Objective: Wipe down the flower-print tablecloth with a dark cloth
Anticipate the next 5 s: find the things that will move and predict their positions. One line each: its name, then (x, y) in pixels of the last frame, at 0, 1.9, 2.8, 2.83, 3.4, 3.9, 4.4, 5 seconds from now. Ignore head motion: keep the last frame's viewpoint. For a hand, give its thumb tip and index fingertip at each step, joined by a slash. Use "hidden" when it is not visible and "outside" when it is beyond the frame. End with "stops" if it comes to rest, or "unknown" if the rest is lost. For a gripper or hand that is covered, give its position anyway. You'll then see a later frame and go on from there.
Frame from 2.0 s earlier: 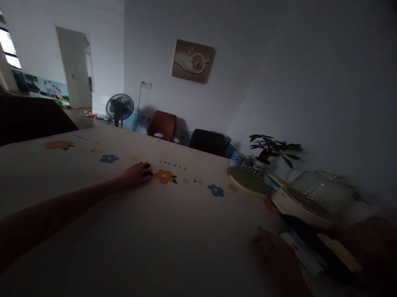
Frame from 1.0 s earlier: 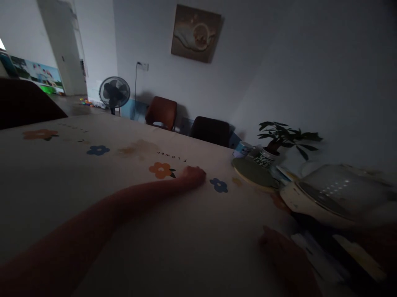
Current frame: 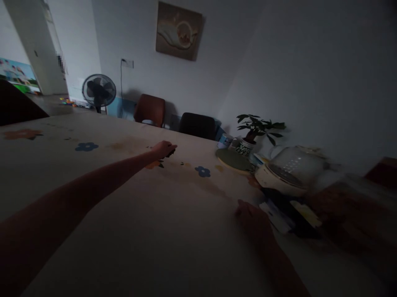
dark cleaning cloth: (168, 151) (171, 165) (181, 212) (180, 211) (163, 207) (191, 207) (102, 176) (104, 169)
left hand: (177, 147)/(171, 153) (172, 165)/(175, 167) (178, 213)/(186, 192) (176, 211)/(183, 189) (144, 205)/(150, 196) (104, 187)/(114, 184) (65, 152)/(74, 145) (71, 155)/(79, 149)
right hand: (239, 201)/(238, 215) (239, 200)/(239, 215) (239, 202)/(236, 212) (238, 202)/(235, 210) (158, 215)/(154, 199) (185, 203)/(190, 210) (96, 173)/(105, 180) (94, 170)/(104, 170)

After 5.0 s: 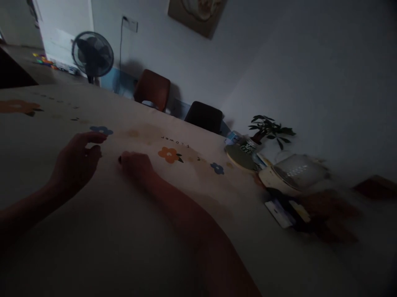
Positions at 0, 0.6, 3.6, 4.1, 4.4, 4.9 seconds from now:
dark cleaning cloth: (124, 160) (206, 166) (216, 209) (165, 193) (213, 194) (202, 183)
left hand: (98, 147)/(104, 139) (106, 148)/(108, 140) (110, 158)/(109, 149) unknown
right hand: (115, 162)/(123, 161) (207, 166)/(206, 163) (224, 220)/(212, 205) (170, 198)/(159, 191) (221, 201)/(209, 191) (204, 189)/(196, 180)

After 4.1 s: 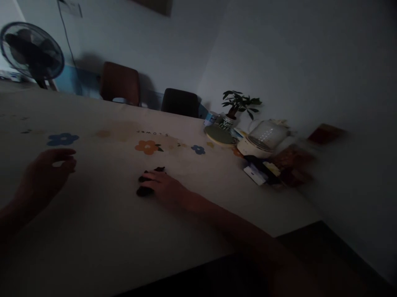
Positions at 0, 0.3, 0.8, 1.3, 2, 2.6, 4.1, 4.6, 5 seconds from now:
dark cleaning cloth: (148, 183) (196, 173) (185, 166) (138, 140) (124, 146) (157, 155) (49, 190) (179, 218) (259, 208)
right hand: (154, 186)/(142, 183) (205, 177)/(193, 172) (188, 171)/(179, 165) (140, 134)/(133, 129) (133, 145)/(121, 138) (165, 155)/(156, 149) outside (179, 233)/(172, 214) (256, 215)/(251, 204)

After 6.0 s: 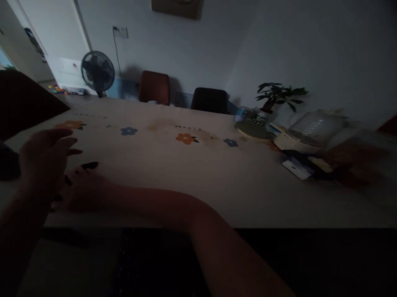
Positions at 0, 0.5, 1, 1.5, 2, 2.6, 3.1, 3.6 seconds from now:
dark cleaning cloth: (76, 181) (103, 150) (176, 152) (219, 146) (217, 154) (176, 131) (208, 154) (139, 145)
right hand: (41, 208)/(54, 183) (91, 156)/(100, 150) (175, 157)/(172, 150) (223, 136)/(217, 139) (216, 143)/(211, 145) (178, 142)/(175, 140) (205, 160)/(200, 163) unknown

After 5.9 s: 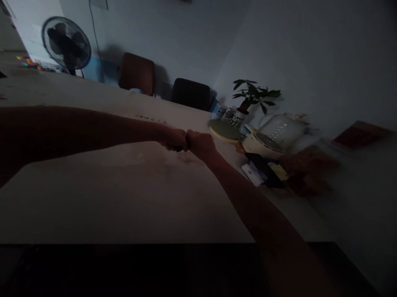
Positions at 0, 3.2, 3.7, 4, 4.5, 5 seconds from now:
dark cleaning cloth: (185, 142) (175, 156) (203, 181) (204, 181) (206, 182) (260, 202)
left hand: (185, 147)/(185, 140) (163, 142)/(171, 140) (135, 193)/(143, 187) (150, 187)/(156, 181) (197, 155)/(199, 160) (223, 172)/(242, 178)
right hand: (186, 140)/(188, 137) (180, 152)/(180, 151) unknown

